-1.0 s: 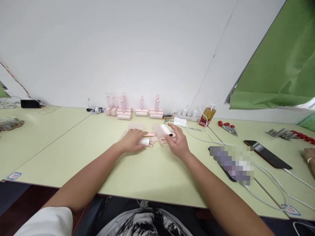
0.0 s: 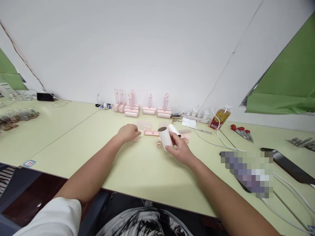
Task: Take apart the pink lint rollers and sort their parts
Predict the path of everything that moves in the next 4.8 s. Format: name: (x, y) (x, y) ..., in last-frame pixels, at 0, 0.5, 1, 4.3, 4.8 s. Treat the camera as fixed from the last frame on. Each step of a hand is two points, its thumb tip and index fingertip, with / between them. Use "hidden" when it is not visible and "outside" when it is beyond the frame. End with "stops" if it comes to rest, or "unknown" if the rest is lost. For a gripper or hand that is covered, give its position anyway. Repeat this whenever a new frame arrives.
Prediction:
white lint roll: (165, 138) (161, 145) (159, 147) (154, 138) (151, 135)
pink round end cap: (136, 139) (140, 139) (145, 140) (155, 129) (150, 125)
left hand: (143, 133)/(139, 134) (144, 141)/(146, 138) (146, 143)/(141, 141) (157, 137)/(156, 127) (154, 132)/(152, 124)
right hand: (165, 147)/(164, 134) (164, 153)/(159, 142) (162, 156)/(158, 146) unknown

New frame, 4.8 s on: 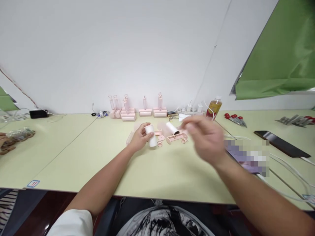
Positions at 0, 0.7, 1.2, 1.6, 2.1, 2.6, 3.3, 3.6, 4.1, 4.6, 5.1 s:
white lint roll: (151, 136) (148, 136) (146, 132) (146, 131) (148, 130) (152, 131) (148, 128) (149, 127) (170, 129) (171, 131) (167, 133)
pink round end cap: (161, 138) hidden hidden hidden (164, 130) (162, 132) (158, 127) (159, 125) (180, 124) (179, 125) (173, 124)
pink round end cap: (149, 127) (144, 128) (138, 127) (138, 127) (139, 127) (141, 130) (138, 129) (139, 130) (160, 134) (164, 137) (161, 141)
left hand: (154, 133)/(151, 125) (151, 129)/(147, 127) (146, 125)/(141, 128) (145, 125)/(144, 128) (149, 126)/(147, 127) (152, 127)/(150, 128) (147, 124)/(148, 126) (149, 124)/(151, 126) (165, 149)/(166, 139) (147, 137)/(148, 130) (153, 136)/(154, 135)
right hand: (173, 134)/(170, 129) (163, 139)/(160, 141) (168, 144)/(158, 142) (162, 144)/(162, 146) (165, 134)/(163, 128) (163, 136)/(161, 128) (164, 136)/(172, 122) (158, 142)/(159, 125) (169, 129)/(176, 122) (167, 131)/(175, 123) (164, 136)/(172, 123)

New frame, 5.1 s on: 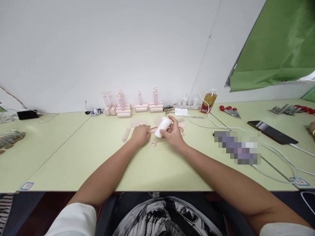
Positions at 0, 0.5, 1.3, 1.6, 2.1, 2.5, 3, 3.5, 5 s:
white lint roll: (163, 127) (164, 127) (162, 127) (163, 127) (161, 128) (162, 129) (161, 128) (163, 128) (161, 137)
pink roller frame: (151, 130) (150, 135) (158, 127) (158, 127) (158, 127) (158, 129) (156, 128) (158, 128) (166, 146)
left hand: (149, 132)/(150, 130) (144, 134)/(146, 133) (150, 123)/(161, 129) (150, 123)/(160, 128) (152, 124)/(161, 125) (157, 129)/(155, 122) (155, 129)/(150, 121) (156, 130)/(154, 122) (155, 132)/(156, 134)
right hand: (160, 130)/(168, 117) (161, 130)/(169, 117) (160, 127)/(168, 117) (161, 127)/(167, 120) (159, 131)/(169, 116) (162, 129)/(165, 118) (160, 135)/(167, 114) (160, 131)/(166, 116) (158, 143)/(155, 133)

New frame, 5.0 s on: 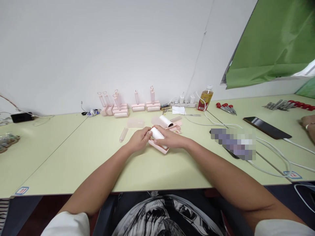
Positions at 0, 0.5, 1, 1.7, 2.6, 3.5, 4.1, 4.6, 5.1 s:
white lint roll: (158, 136) (161, 135) (157, 137) (155, 139) (165, 147) (161, 145) stops
pink roller frame: (157, 146) (163, 145) (158, 145) (156, 149) (167, 154) (164, 151) (162, 149) stops
translucent pink handle: (124, 134) (124, 134) (124, 134) (124, 134) (123, 134) (136, 130) (144, 136) (145, 139) (147, 139)
pink ring plug: (151, 142) (151, 142) (151, 142) (151, 142) (151, 142) (153, 137) (154, 134) (154, 139) (155, 138)
left hand: (152, 131)/(153, 133) (153, 130)/(152, 137) (154, 138)/(151, 129) (156, 142)/(153, 134) (122, 135)/(128, 131) (137, 137)/(142, 126) (149, 137)/(150, 138) (151, 142)/(149, 143) (152, 141)/(149, 143)
right hand: (155, 142)/(152, 132) (160, 142)/(155, 135) (155, 143)/(148, 128) (153, 146)/(146, 137) (167, 152)/(160, 149) (151, 145)/(150, 144) (155, 136)/(150, 133) (154, 140)/(158, 143) (154, 139)/(158, 143)

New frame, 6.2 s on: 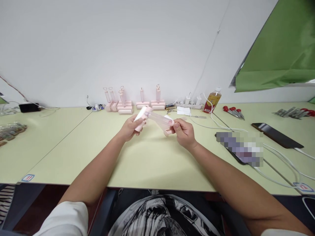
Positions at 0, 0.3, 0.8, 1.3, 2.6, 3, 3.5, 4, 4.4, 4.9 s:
white lint roll: (140, 116) (133, 110) (134, 112) (134, 112) (142, 132) (144, 130) (145, 125) (144, 125) (145, 124) (153, 123)
pink roller frame: (143, 119) (136, 114) (138, 116) (140, 116) (147, 135) (149, 133) (150, 128) (149, 128) (149, 128) (156, 124)
translucent pink handle: (159, 119) (157, 118) (154, 119) (155, 119) (156, 141) (157, 139) (158, 136) (157, 134) (157, 134) (161, 131)
pink ring plug: (172, 123) (171, 122) (168, 121) (168, 122) hidden hidden hidden hidden hidden (168, 138)
translucent pink roller cover: (140, 121) (140, 121) (140, 121) (140, 121) (140, 121) (138, 118) (141, 121) (141, 122) (145, 123) (152, 123)
left hand: (144, 121)/(144, 121) (133, 112)/(136, 115) (136, 114)/(138, 116) (138, 115)/(136, 111) (138, 126)/(137, 116) (137, 119)/(135, 124) (140, 121)/(140, 125) (140, 122)/(141, 125) (142, 126)/(144, 127) (149, 135)/(151, 121)
right hand: (175, 123)/(171, 128) (172, 123)/(169, 126) (170, 123)/(166, 123) (167, 124)/(166, 124) (156, 143)/(161, 146) (156, 140)/(161, 144) (157, 136)/(160, 141) (157, 137)/(160, 140) (157, 138)/(159, 140) (160, 128)/(157, 134)

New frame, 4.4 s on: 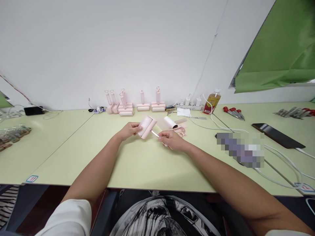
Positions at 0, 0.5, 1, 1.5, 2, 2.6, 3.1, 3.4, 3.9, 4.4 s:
white lint roll: (145, 126) (153, 124) (136, 120) (140, 117) stops
white lint roll: (171, 123) (171, 123) (171, 123) (171, 123) (171, 123) (169, 123) (171, 122) (171, 121) (163, 127) (155, 131)
pink roller frame: (149, 129) (156, 125) (138, 123) (141, 121) stops
pink roller frame: (177, 131) (177, 131) (177, 131) (177, 131) (173, 132) (165, 134) stops
translucent pink handle: (157, 135) (161, 132) (135, 111) (138, 107) stops
pink ring plug: hidden (168, 140) (134, 103) (137, 100) stops
translucent pink roller cover: (145, 125) (152, 124) (136, 119) (140, 116) stops
left hand: (143, 127)/(144, 129) (149, 136)/(152, 123) (136, 125)/(131, 121) (134, 125)/(128, 114) (141, 127)/(142, 125) (150, 137)/(153, 130) (151, 136)/(153, 129) (151, 136)/(153, 131) (156, 132)/(152, 119) (151, 122)/(145, 117)
right hand: (157, 139)/(159, 141) (160, 129)/(158, 136) (158, 135)/(157, 136) (179, 123)/(173, 122) (180, 129)/(178, 125) (176, 127)/(173, 125) (178, 130)/(172, 127) (177, 133)/(172, 129) (170, 124)/(166, 119) (174, 125)/(170, 122)

